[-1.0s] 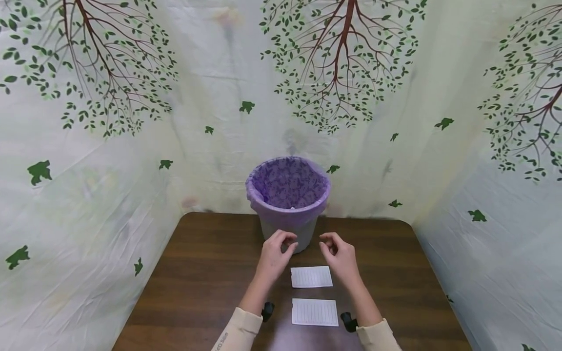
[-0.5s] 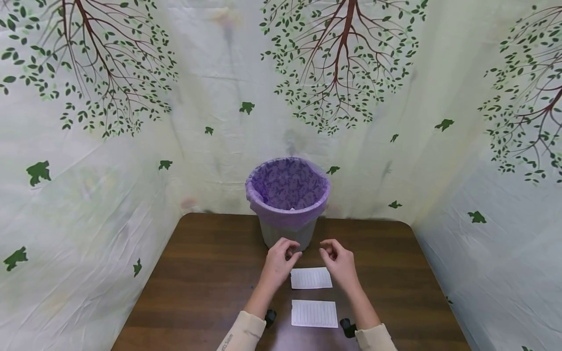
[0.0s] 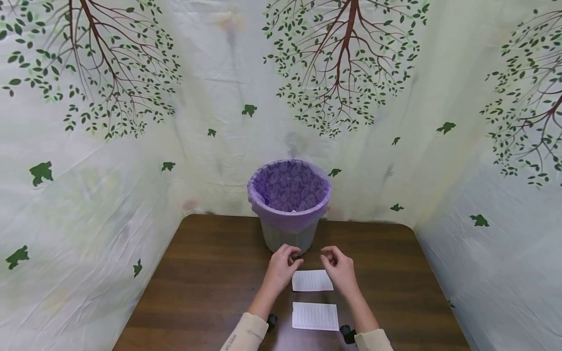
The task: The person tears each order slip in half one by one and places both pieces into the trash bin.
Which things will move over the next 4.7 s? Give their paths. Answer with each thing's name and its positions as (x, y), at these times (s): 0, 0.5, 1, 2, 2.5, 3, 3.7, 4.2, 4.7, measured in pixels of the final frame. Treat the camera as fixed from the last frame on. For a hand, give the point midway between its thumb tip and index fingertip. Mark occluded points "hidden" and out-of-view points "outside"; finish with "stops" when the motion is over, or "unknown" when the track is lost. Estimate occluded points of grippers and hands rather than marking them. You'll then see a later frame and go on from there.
left hand: (293, 256) (293, 259) (294, 261) (298, 267) (298, 270) stops
right hand: (313, 255) (313, 258) (314, 261) (312, 266) (311, 267) (311, 271) (311, 274) (308, 277) (305, 274)

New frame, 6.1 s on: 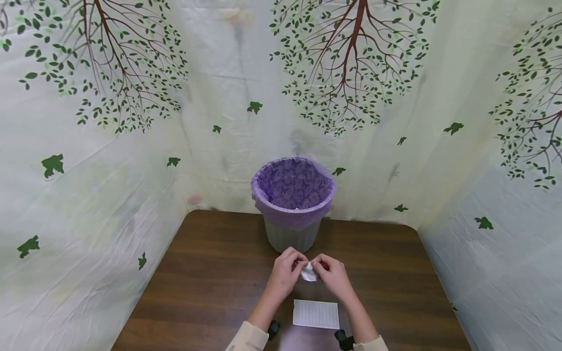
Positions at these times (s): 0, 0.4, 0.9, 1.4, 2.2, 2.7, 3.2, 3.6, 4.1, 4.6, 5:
white paper order slip: (309, 273) (306, 272) (305, 272) (303, 272) (305, 269) (304, 267) (303, 264) (302, 262) (298, 260) (289, 262) (290, 251)
left hand: (299, 262) (297, 261) (295, 260) (295, 261) (294, 261) (292, 259) (288, 256) (285, 254) (280, 253) (275, 250) (275, 239)
right hand: (304, 265) (301, 264) (300, 263) (299, 264) (302, 260) (304, 258) (307, 258) (311, 258) (314, 258) (321, 255) (318, 245)

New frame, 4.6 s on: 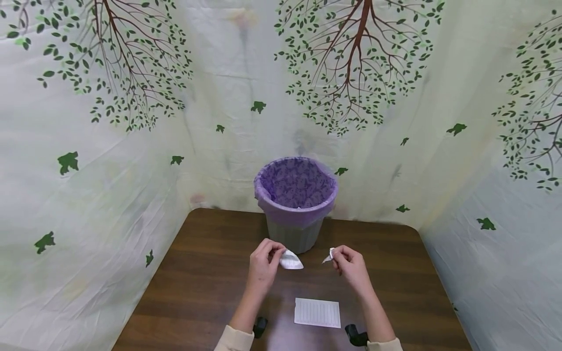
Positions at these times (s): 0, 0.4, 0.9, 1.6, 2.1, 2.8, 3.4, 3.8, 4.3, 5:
white paper order slip: (292, 260) (292, 250) (298, 217) (296, 199) (297, 201) hidden hidden hidden hidden hidden
left hand: (277, 249) (278, 238) (282, 207) (279, 194) (284, 197) (288, 207) (293, 233) (294, 246) (298, 261) (304, 279)
right hand: (323, 254) (321, 244) (316, 214) (310, 198) (306, 196) (311, 202) (317, 231) (319, 244) (321, 259) (317, 280)

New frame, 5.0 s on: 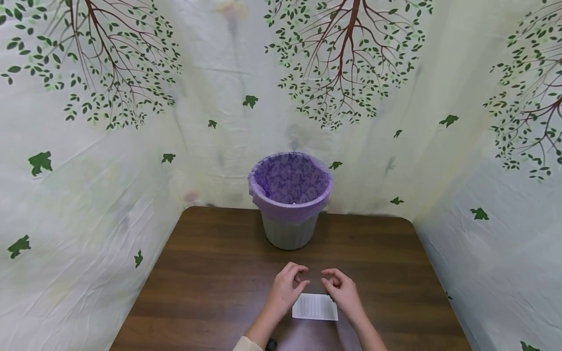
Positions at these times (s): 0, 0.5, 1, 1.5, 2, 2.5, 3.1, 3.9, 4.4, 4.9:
white paper order slip: (315, 307) (315, 307) (320, 307) (318, 307) (318, 308) (319, 311) (316, 311) (311, 290) (309, 280) (305, 280)
left hand: (300, 276) (304, 289) (308, 297) (308, 301) (308, 302) (308, 305) (308, 301) (306, 287) (303, 275) (301, 267)
right hand: (313, 277) (313, 287) (313, 295) (313, 297) (312, 303) (314, 301) (312, 303) (306, 291) (304, 278) (301, 270)

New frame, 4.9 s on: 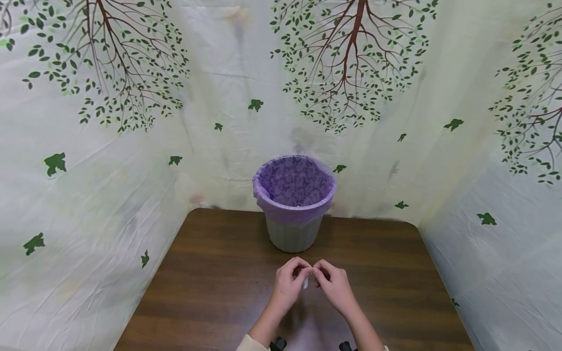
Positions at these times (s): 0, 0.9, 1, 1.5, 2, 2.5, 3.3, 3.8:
white paper order slip: (307, 280) (303, 277) (303, 277) (303, 268) (297, 267) (288, 264) (285, 236) (284, 198)
left hand: (304, 268) (300, 266) (299, 265) (292, 259) (286, 256) (279, 254) (277, 226) (276, 192)
right hand: (304, 271) (301, 268) (302, 268) (307, 268) (309, 270) (315, 268) (315, 239) (313, 201)

